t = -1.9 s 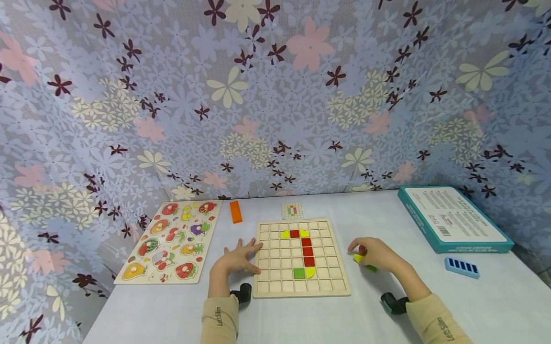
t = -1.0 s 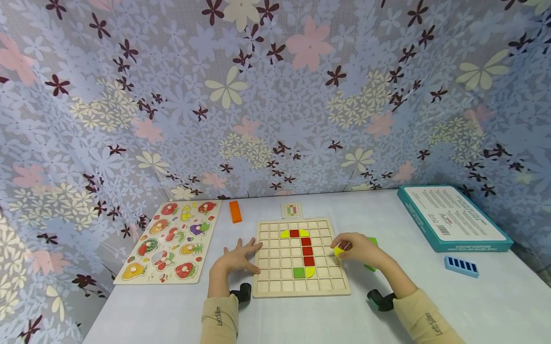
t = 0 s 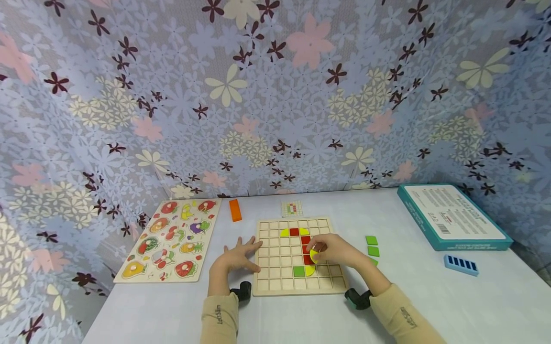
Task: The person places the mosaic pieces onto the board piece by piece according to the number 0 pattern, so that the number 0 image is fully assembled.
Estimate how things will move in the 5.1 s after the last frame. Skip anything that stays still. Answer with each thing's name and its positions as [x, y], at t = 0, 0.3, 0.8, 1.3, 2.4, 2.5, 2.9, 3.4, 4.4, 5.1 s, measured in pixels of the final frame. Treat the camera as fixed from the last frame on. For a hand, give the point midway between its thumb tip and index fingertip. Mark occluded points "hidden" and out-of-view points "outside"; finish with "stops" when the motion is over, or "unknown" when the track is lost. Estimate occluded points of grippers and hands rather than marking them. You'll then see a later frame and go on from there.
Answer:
yellow quarter-circle mosaic piece: [313, 255] [305, 260] [290, 266] [286, 271] stops
right hand: [316, 254] [308, 257] [294, 264] [290, 267] [294, 264] [296, 259] [313, 245] [336, 236] [371, 235] [374, 237]

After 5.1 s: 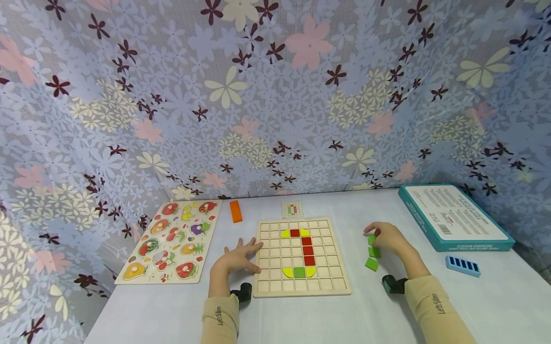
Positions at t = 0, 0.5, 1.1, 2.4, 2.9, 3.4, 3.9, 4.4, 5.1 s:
green square mosaic piece: [372, 240] [368, 234] [358, 228] [323, 231] [310, 231] [296, 235] [286, 240] stops
right hand: [375, 238] [372, 229] [362, 226] [328, 227] [316, 228] [303, 231] [294, 235] [292, 238] [294, 243]

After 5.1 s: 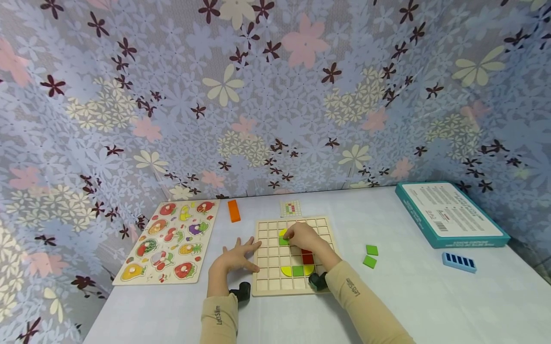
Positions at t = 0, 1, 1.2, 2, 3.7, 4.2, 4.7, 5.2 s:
green square mosaic piece: [372, 249] [372, 249] [372, 249] [372, 249] [363, 240] [354, 231] [336, 228] [327, 231]
right hand: [292, 241] [320, 234] [328, 232] [355, 234] [366, 238] [359, 227] [343, 226] [333, 226]

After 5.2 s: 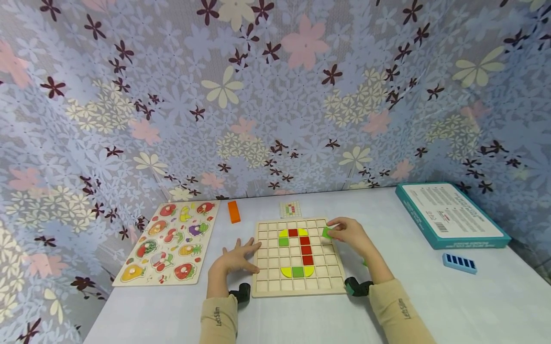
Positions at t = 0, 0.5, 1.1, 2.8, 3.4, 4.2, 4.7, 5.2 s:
green square mosaic piece: [327, 232] [310, 233] [291, 240] [284, 251] stops
right hand: [333, 228] [315, 229] [299, 235] [293, 249] [306, 239] [343, 243] [362, 253] [373, 257]

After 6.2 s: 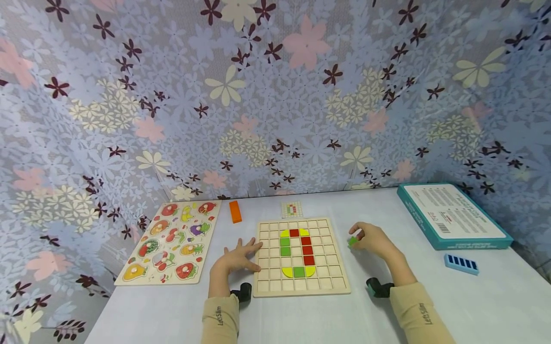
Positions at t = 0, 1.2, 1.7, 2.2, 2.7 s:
green square mosaic piece: [353, 242] [318, 239] [292, 248] [288, 258] [286, 261]
right hand: [357, 240] [325, 236] [299, 243] [295, 251] [294, 256]

